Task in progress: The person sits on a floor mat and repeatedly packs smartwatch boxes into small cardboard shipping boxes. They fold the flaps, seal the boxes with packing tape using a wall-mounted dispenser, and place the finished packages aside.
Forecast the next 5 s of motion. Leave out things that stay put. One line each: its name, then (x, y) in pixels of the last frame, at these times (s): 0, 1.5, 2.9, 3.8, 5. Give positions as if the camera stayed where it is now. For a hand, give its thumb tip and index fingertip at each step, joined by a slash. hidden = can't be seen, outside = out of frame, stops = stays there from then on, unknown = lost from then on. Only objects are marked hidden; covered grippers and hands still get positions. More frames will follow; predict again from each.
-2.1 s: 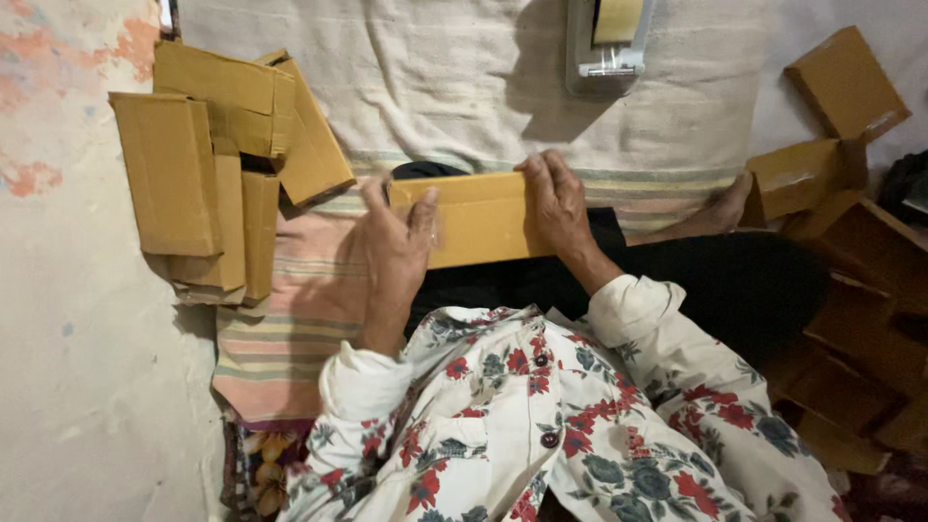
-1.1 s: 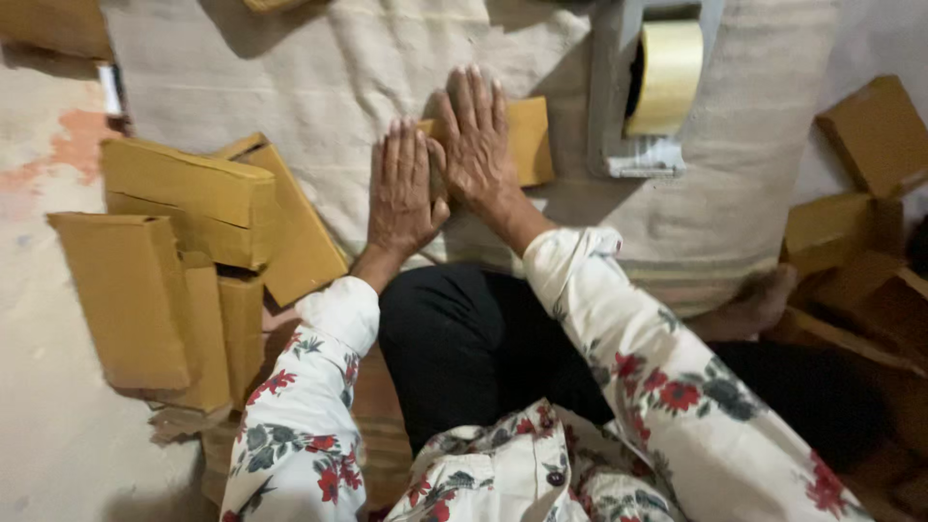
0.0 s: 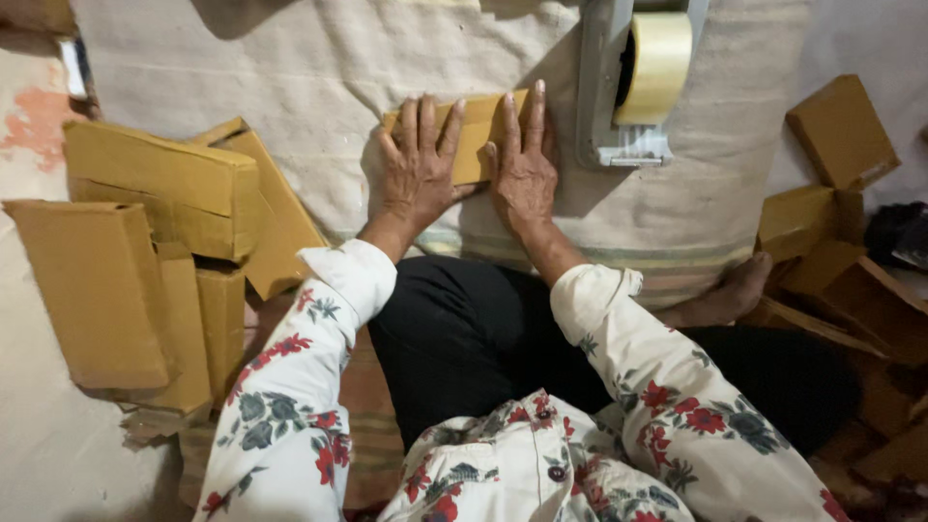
sealed brown cardboard box: (464, 139) (460, 130) (443, 138) (469, 144) (459, 121)
left hand: (485, 184)/(459, 101) (469, 169)/(416, 98) (418, 109)/(399, 80) (478, 209)/(460, 121) (451, 177)/(385, 94)
right hand: (488, 144)/(509, 93) (447, 183)/(470, 79) (448, 109)/(472, 53) (472, 198)/(507, 112) (508, 126)/(526, 120)

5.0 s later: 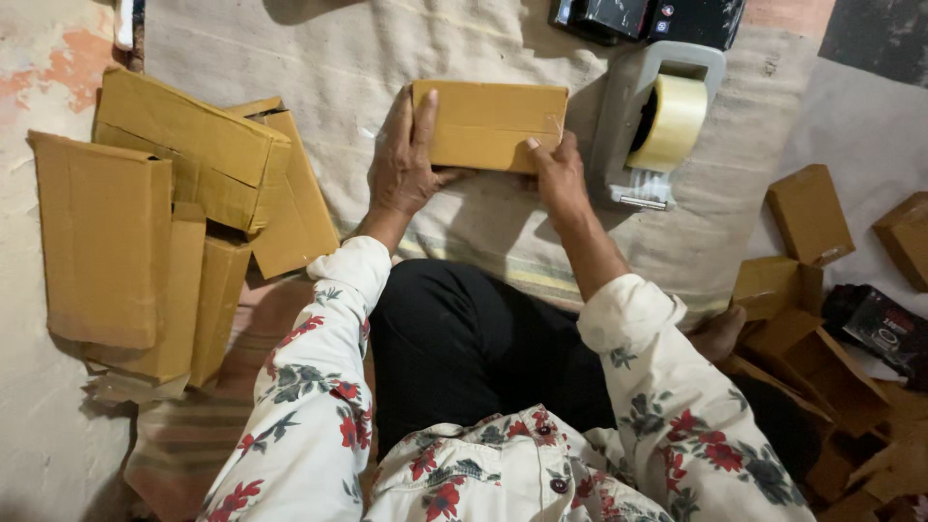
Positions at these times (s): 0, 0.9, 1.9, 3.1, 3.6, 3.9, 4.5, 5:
sealed brown cardboard box: (489, 126) (476, 112) (875, 141) (852, 248) stops
brown cardboard box with open end flap: hidden hidden hidden hidden hidden hidden (431, 43) (347, 144)
left hand: (470, 178)/(426, 88) (447, 132)/(417, 89) (448, 126)/(430, 83) (437, 129)/(415, 100) outside unknown
right hand: (532, 140)/(547, 138) (475, 211)/(473, 246) (825, 224)/(828, 214) (484, 225)/(493, 249) (489, 222)/(498, 250) (495, 220)/(501, 250) (490, 215)/(498, 243) (497, 210)/(502, 237)

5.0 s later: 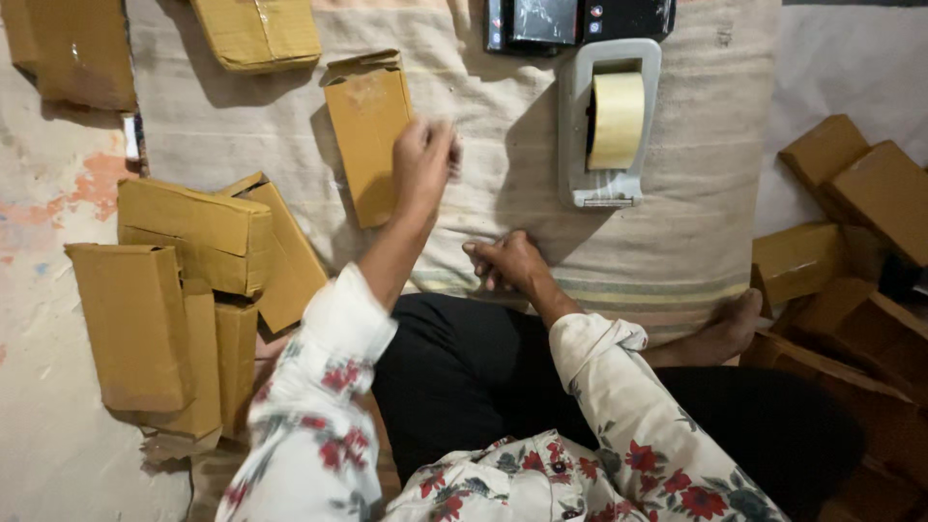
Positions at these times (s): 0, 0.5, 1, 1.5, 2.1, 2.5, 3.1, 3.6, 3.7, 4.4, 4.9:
black ULTRA smartwatch box lid: (544, 19) (552, 30) (510, 43) (387, 114) (465, 189) (472, 216) (463, 205) (454, 209) (455, 208) (461, 223) (469, 221)
white box tray holding a smartwatch: hidden hidden hidden hidden (466, 192) (468, 221) (460, 209) (460, 214) (461, 214) (468, 228) (478, 229)
left hand: (447, 123)/(447, 142) (526, 12)/(505, 19) (486, 50)/(479, 66) (361, 164)/(382, 165) (415, 249)/(454, 233) (424, 231)/(425, 209) (415, 226)/(410, 209) (433, 227)/(413, 210) (436, 228)/(416, 212) (468, 233)/(446, 209) (460, 237)/(447, 197)
right hand: (467, 247)/(479, 271) (473, 250)/(483, 274) (469, 249)/(481, 275) (465, 248)/(476, 277) (495, 194)/(482, 181) (497, 205)/(479, 185) (481, 208)/(490, 175) (452, 233)/(482, 173) (448, 232)/(487, 159) (479, 248)/(484, 163) (477, 226)/(479, 175)

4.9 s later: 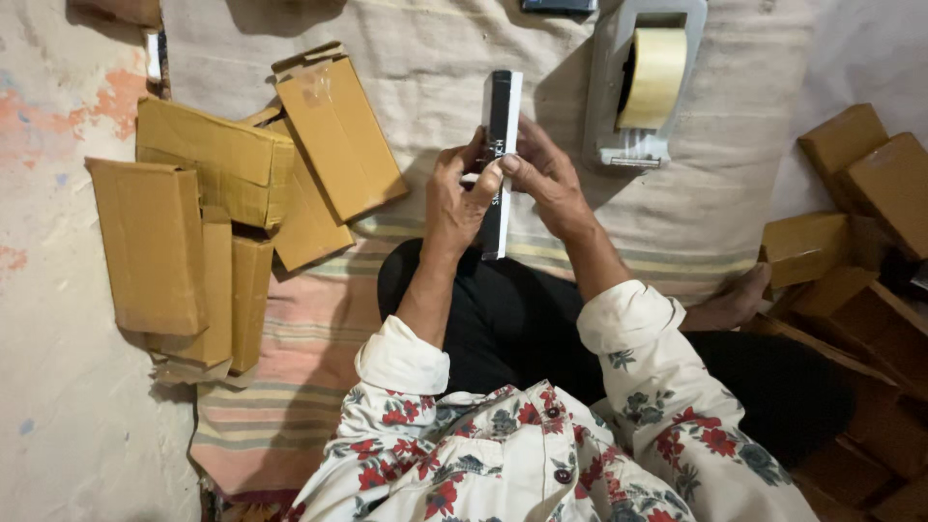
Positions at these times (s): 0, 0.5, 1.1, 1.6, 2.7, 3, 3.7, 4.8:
black ULTRA smartwatch box lid: (496, 162) (461, 148) (450, 124) (463, 138) stops
white box tray holding a smartwatch: (510, 165) (518, 148) (551, 142) (559, 150) (560, 189) (551, 190) (556, 176) (526, 227)
left hand: (496, 167)/(479, 131) (453, 151)/(470, 142) (467, 141)/(431, 112) (506, 160)/(513, 142) (477, 160)/(505, 170) (457, 164)/(498, 160) (463, 166)/(510, 160) (476, 155)/(490, 161)
right hand: (510, 162)/(515, 110) (566, 139)/(537, 113) (579, 139)/(566, 114) (611, 129)/(601, 120) (601, 156)/(658, 132) (454, 249)/(486, 177) (583, 225)/(644, 188) (557, 226)/(553, 225)

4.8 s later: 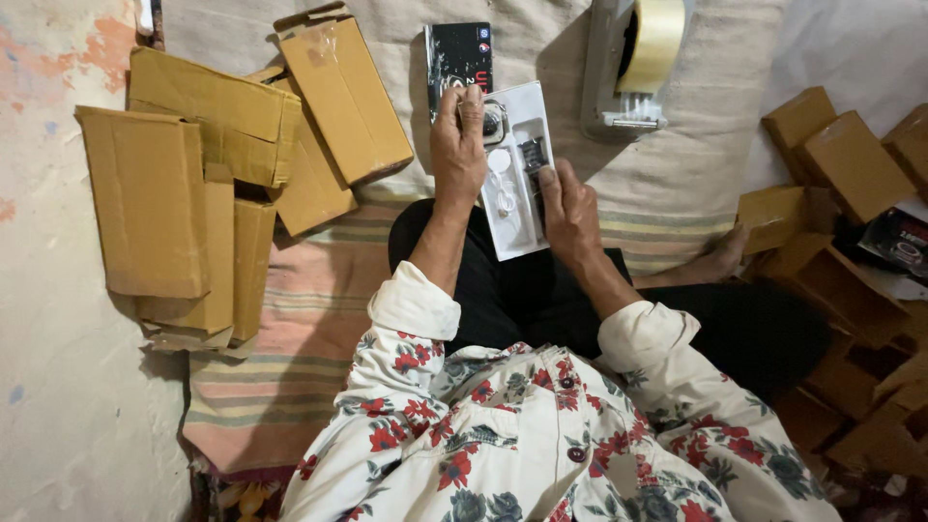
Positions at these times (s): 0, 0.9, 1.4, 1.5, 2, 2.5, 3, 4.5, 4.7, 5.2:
black ULTRA smartwatch box lid: (458, 80) (458, 80) (458, 80) (458, 80) (458, 80) (460, 91) (451, 109) (476, 86) (447, 71) (458, 74)
white box tray holding a smartwatch: (518, 171) (530, 134) (501, 138) (516, 132) (530, 141) (527, 118) (527, 118) (527, 118) (527, 118) (511, 108)
left hand: (473, 93)/(484, 105) (475, 93)/(487, 95) (507, 119)/(512, 113) (504, 118)/(511, 110) (513, 129)/(513, 137) (476, 122)/(438, 105) (498, 139)/(421, 82) (518, 138)/(436, 66) (485, 127)/(403, 55) (487, 120)/(421, 58)
right hand: (547, 169)/(543, 172) (583, 162)/(564, 149) (509, 210)/(528, 178) (527, 191)/(551, 163) (558, 158)/(550, 155) (576, 170)/(586, 170) (558, 225)/(554, 238) (476, 165)/(465, 200) (516, 153)/(525, 150) (516, 129)/(522, 130)

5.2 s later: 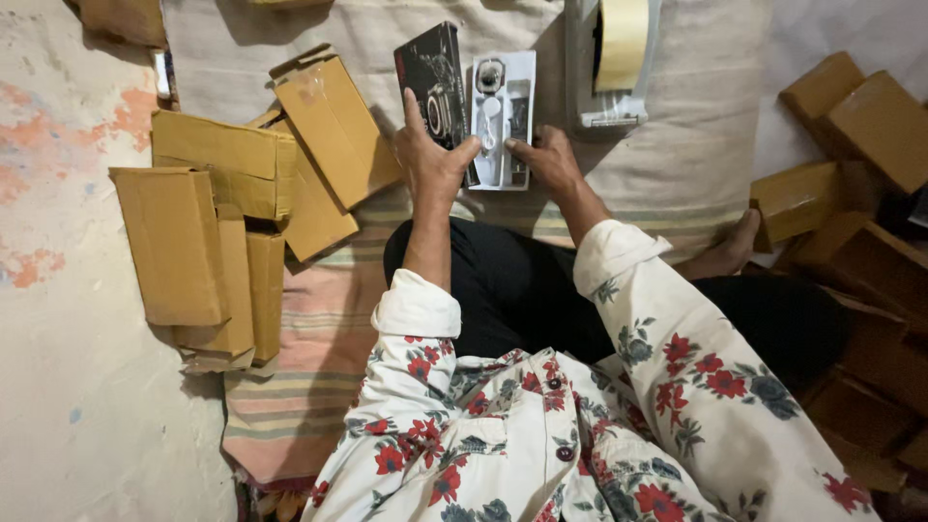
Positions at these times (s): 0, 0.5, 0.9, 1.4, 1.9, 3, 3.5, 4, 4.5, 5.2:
black ULTRA smartwatch box lid: (435, 101) (408, 99) (475, 165) (505, 169) (518, 176) (443, 119) (445, 129) (591, 204) (575, 228) (561, 236)
white box tray holding a smartwatch: (502, 122) (521, 125) (531, 147) (532, 164) (543, 172) (594, 158) (590, 154) (569, 194) hidden hidden
left hand: (473, 140)/(400, 89) (435, 135)/(400, 79) (482, 215)/(456, 123) (526, 219)/(466, 132) (539, 234)/(486, 138) (453, 177)/(424, 93) (462, 189)/(425, 99) (550, 267)/(573, 155) (515, 287)/(570, 202) (354, 110)/(278, 88)
right hand: (508, 143)/(516, 142) (539, 166)/(532, 153) (550, 198)/(541, 178) (529, 200)/(515, 173) (541, 201)/(521, 194) (599, 204)/(594, 176) (592, 200)/(591, 168) (550, 224)/(542, 196) (566, 269)/(547, 257) (590, 245)/(590, 227)

